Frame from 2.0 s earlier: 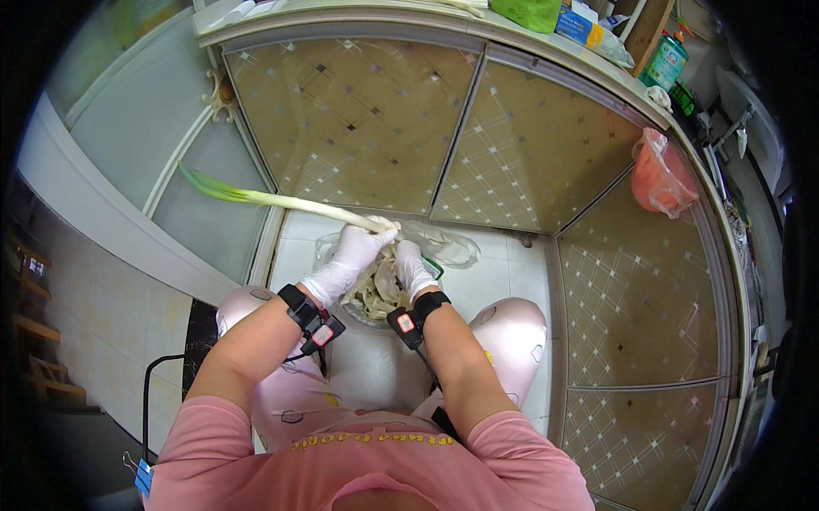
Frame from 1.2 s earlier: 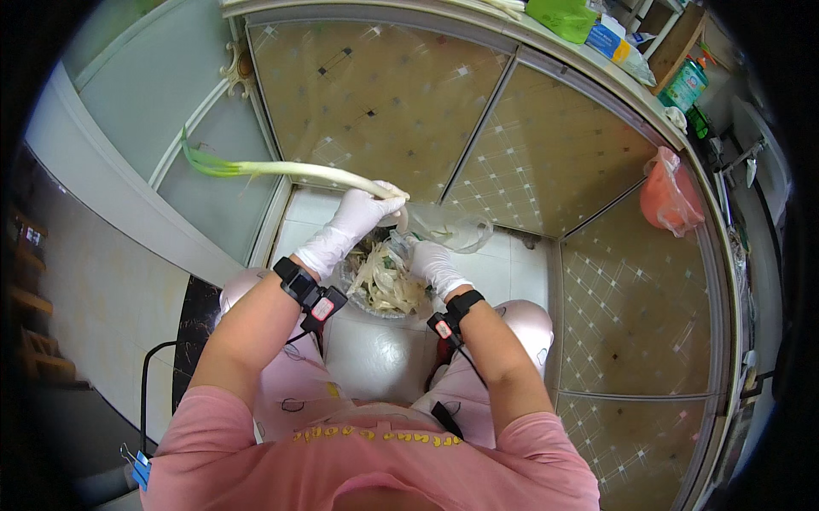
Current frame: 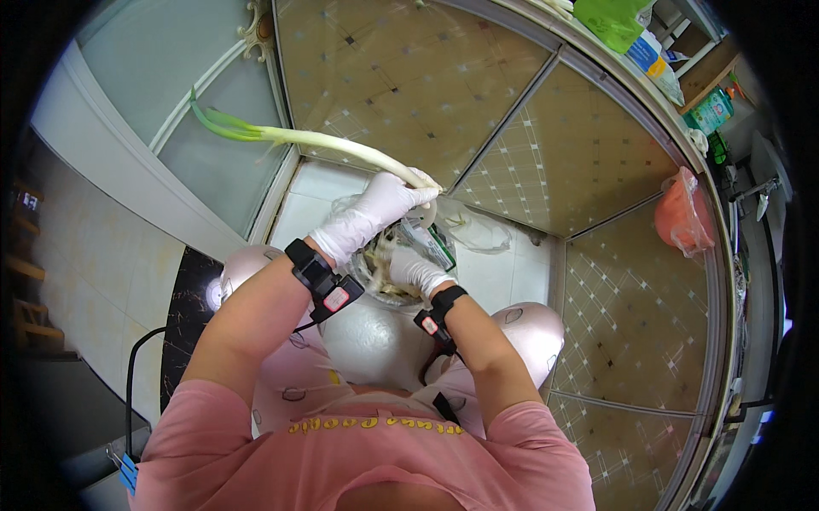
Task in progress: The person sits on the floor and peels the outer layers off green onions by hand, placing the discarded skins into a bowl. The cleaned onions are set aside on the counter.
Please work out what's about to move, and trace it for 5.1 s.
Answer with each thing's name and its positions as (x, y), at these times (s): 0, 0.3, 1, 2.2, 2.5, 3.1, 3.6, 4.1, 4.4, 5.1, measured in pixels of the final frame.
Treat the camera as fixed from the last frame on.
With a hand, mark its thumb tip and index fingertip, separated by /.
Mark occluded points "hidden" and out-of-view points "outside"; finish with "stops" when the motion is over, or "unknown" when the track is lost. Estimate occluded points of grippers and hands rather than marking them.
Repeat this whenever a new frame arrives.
long peeled green onion: (328, 142) (327, 144) (334, 142) (329, 143) (329, 143) (343, 153) (411, 135) (411, 152) (410, 151) (367, 130)
left hand: (434, 193)/(437, 190) (436, 196)/(438, 194) (435, 198)/(437, 196) (433, 197)/(437, 196) (433, 198)/(433, 197) (435, 213)/(432, 211) (423, 197)/(427, 173) (426, 181)/(432, 173) (425, 179)/(427, 169) (385, 136)/(397, 142)
right hand: (389, 268)/(377, 254) (405, 288)/(404, 284) (433, 292)/(428, 281) (394, 289)/(390, 273) (401, 290)/(401, 277) (457, 215)/(447, 203) (437, 199)/(430, 193) (428, 177)/(441, 148) (426, 172)/(429, 163) (486, 183)/(485, 188)

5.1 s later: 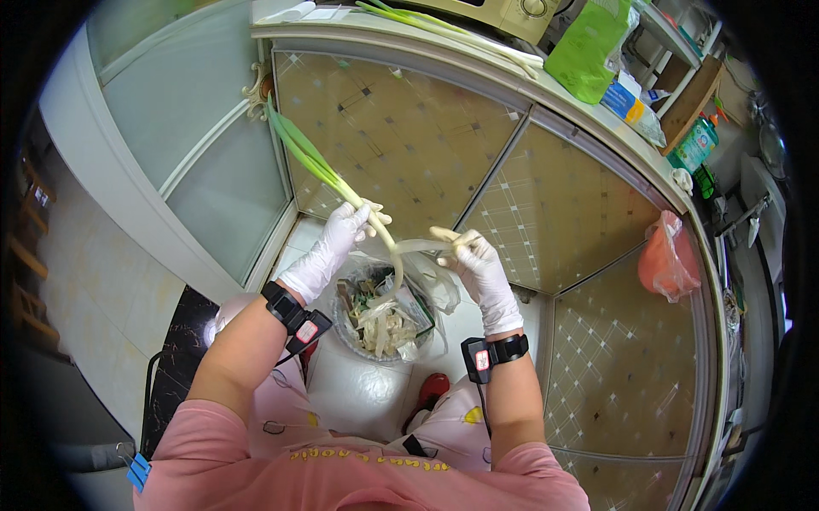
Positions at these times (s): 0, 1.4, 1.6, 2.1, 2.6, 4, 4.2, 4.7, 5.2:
long peeled green onion: (351, 197) (331, 180) (332, 179) (336, 179) (387, 202) (406, 251) (404, 250) (402, 247) (403, 244)
left hand: (366, 203)/(378, 208) (369, 204)/(369, 199) (374, 208)/(375, 203) (382, 223)/(382, 218) (420, 283)/(422, 274) (407, 262)/(418, 267) (405, 255)/(418, 262) (406, 247)/(417, 261) (408, 244)/(413, 261)
right hand: (455, 248)/(455, 253) (406, 336)/(411, 334) (393, 317)/(399, 306) (382, 327)/(380, 301) (416, 250)/(419, 226) (516, 196)/(518, 184) (509, 217)/(501, 200) (483, 202)/(487, 208) (491, 197)/(490, 194)

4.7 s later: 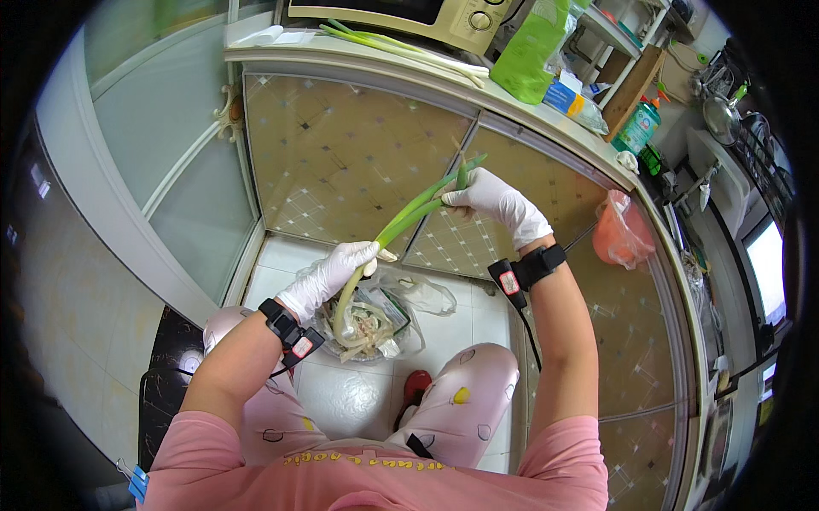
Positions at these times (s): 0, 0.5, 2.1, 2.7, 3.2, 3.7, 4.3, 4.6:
long peeled green onion: (374, 248) (374, 245) (354, 232) (339, 220) (391, 160) outside (433, 54) (433, 54)
left hand: (378, 246)/(388, 260) (380, 243)/(385, 259) (358, 228)/(366, 244) (335, 204)/(348, 215) (330, 204)/(355, 210) (350, 216)/(369, 220) (359, 217)/(376, 218) (355, 212)/(371, 211)
right hand: (443, 199)/(447, 204) (450, 194)/(448, 193) (505, 157)/(492, 158) (383, 325)/(378, 302) (467, 210)/(468, 191) (492, 48)/(488, 46) (503, 51)/(500, 48) (489, 114)/(480, 101)

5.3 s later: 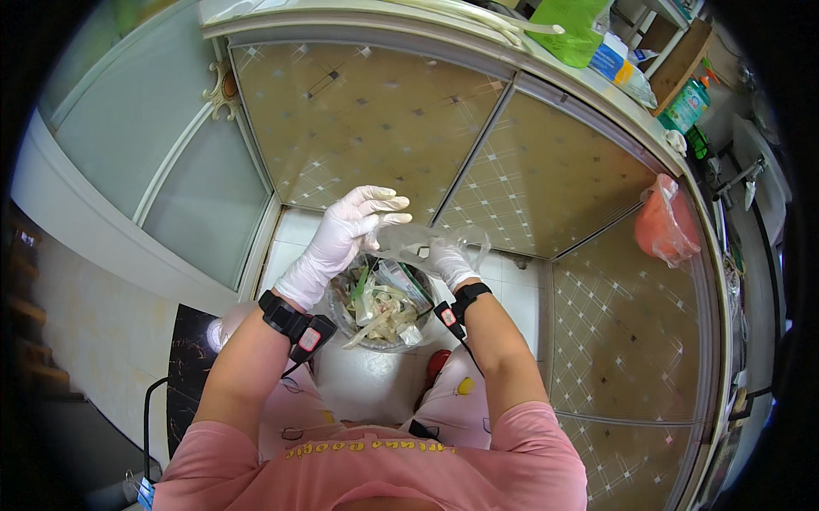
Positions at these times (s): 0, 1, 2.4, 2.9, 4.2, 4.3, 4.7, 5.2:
green onion with withered leaves: hidden (412, 214) (388, 180) (349, 160) (289, 173) (286, 173) (324, 159) (344, 161)
thin translucent plastic bag: (459, 249) (423, 232) (429, 236) hidden (457, 233) (457, 232) (422, 217) (418, 217)
left hand: (380, 217)/(389, 191) (375, 209)/(377, 182) (407, 231)/(405, 201) (385, 209)/(382, 201) (335, 179)/(339, 174) (333, 178)/(337, 172) (369, 194)/(371, 191) (375, 195)/(374, 194)
right hand: (426, 251)/(431, 244) (435, 184)/(423, 184) (431, 148)/(414, 135) (405, 235)/(399, 220) (441, 222)/(443, 222) (440, 220)/(445, 219) (415, 220)/(417, 211) (468, 212)/(452, 189)

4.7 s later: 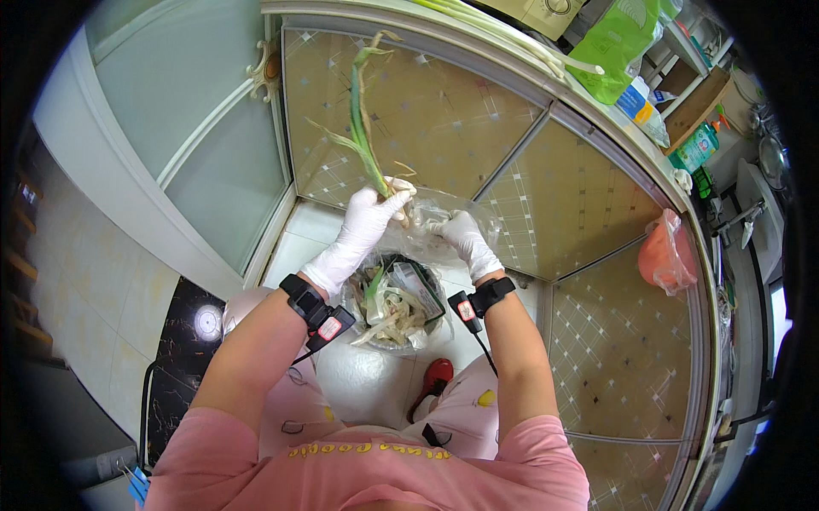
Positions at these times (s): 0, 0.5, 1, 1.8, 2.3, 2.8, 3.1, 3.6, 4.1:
green onion with withered leaves: (367, 153) (382, 159) (367, 151) (357, 155) (366, 157) (372, 161) (372, 162) (373, 159) (393, 172)
thin translucent plastic bag: (445, 225) (452, 222) (444, 282) (382, 306) (387, 306) (379, 307) (380, 328) (380, 319) (392, 322)
left hand: (406, 193)/(408, 192) (409, 196)/(406, 196) (400, 184)/(398, 183) (397, 185)/(397, 181) (404, 193)/(404, 189) (409, 197)/(409, 193) (409, 199)/(408, 195) (405, 195)/(406, 192) (422, 223)/(420, 201)
right hand: (436, 227)/(438, 219) (495, 224)/(483, 201) (498, 271)/(487, 253) (383, 331)/(385, 319) (380, 326)/(380, 312) (378, 316)/(379, 295) (380, 338)/(376, 327) (396, 326)/(387, 319) (416, 241)/(423, 228)

